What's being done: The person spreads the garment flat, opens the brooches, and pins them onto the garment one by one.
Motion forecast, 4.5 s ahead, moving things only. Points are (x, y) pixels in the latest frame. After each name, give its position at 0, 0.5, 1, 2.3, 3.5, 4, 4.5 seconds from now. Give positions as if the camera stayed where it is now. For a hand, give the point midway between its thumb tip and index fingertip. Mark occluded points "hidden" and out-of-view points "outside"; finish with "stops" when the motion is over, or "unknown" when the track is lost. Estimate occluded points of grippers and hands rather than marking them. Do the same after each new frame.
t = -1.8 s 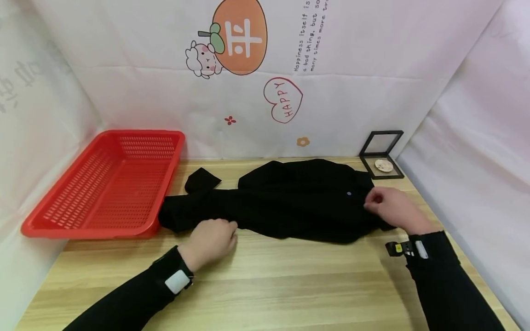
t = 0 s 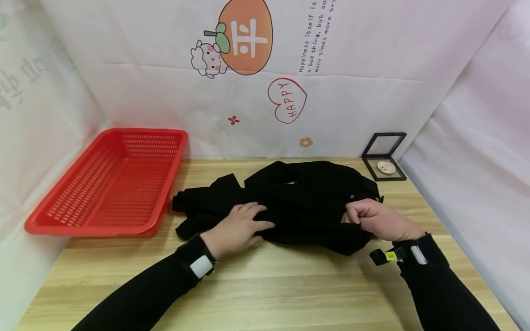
black button-up shirt: (291, 206) (295, 210) (296, 212) (301, 220) stops
left hand: (273, 233) (279, 237) (263, 243) (218, 306) (222, 234) (213, 232) (236, 300)
right hand: (364, 222) (362, 243) (339, 229) (343, 217) (362, 219) (362, 219) (317, 265)

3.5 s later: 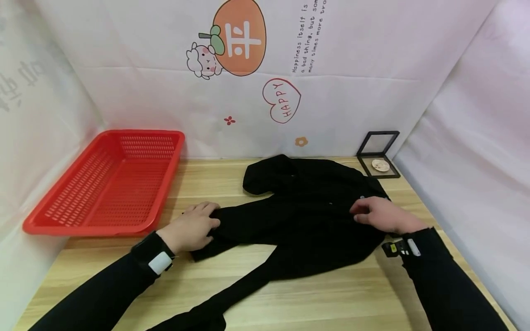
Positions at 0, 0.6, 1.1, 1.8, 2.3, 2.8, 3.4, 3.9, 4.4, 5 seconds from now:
black button-up shirt: (298, 219) (298, 218) (298, 217) (299, 216) (297, 221) (293, 227) (292, 226) (290, 230) stops
left hand: (219, 232) (210, 231) (233, 296) (219, 244) (226, 286) (238, 234) (224, 212) (236, 245) (253, 187) (239, 160)
right hand: (356, 215) (356, 215) (313, 261) (348, 251) (375, 255) (359, 231) (343, 215) (344, 211) (330, 222) (330, 222)

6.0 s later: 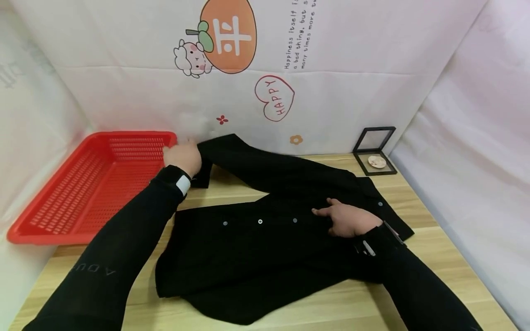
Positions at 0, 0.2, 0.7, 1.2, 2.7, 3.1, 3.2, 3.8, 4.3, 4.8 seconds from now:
left hand: (202, 149) (218, 166) (256, 224) (270, 240) unknown
right hand: (325, 222) (326, 222) (329, 225) (306, 213) (314, 225) (314, 225) (314, 226) (367, 207) (384, 212) (371, 209)

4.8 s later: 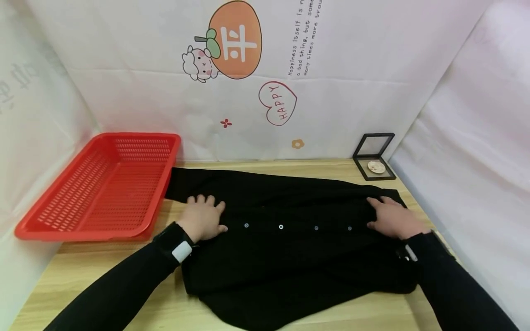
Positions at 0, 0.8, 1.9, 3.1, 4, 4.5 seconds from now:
left hand: (233, 217) (237, 241) (205, 170) unknown
right hand: (371, 212) (347, 217) (309, 178) (299, 269) (330, 234) (337, 238)

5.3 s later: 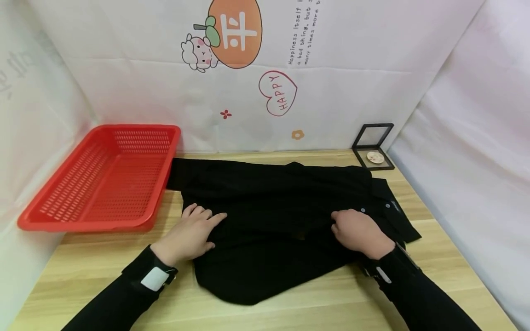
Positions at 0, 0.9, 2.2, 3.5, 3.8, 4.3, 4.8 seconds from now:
left hand: (225, 233) (234, 219) (238, 260) (210, 329) (205, 315) (216, 227) (209, 223)
right hand: (341, 227) (308, 230) (327, 253) (321, 251) (316, 251) (321, 237) (321, 236)

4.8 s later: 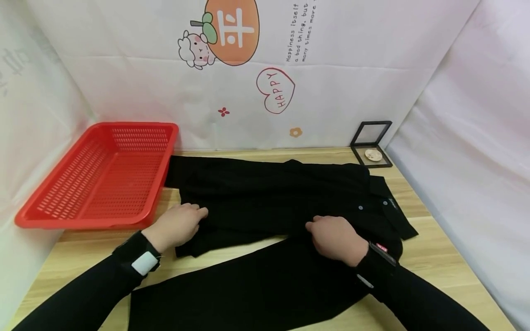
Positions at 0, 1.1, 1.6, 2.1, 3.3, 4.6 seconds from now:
black button-up shirt: (287, 224) (287, 223) (288, 235) (286, 235) (284, 235) (302, 234)
left hand: (207, 221) (201, 221) (213, 291) (207, 292) (217, 263) (238, 209)
right hand: (319, 234) (337, 218) (342, 225) (339, 235) unknown

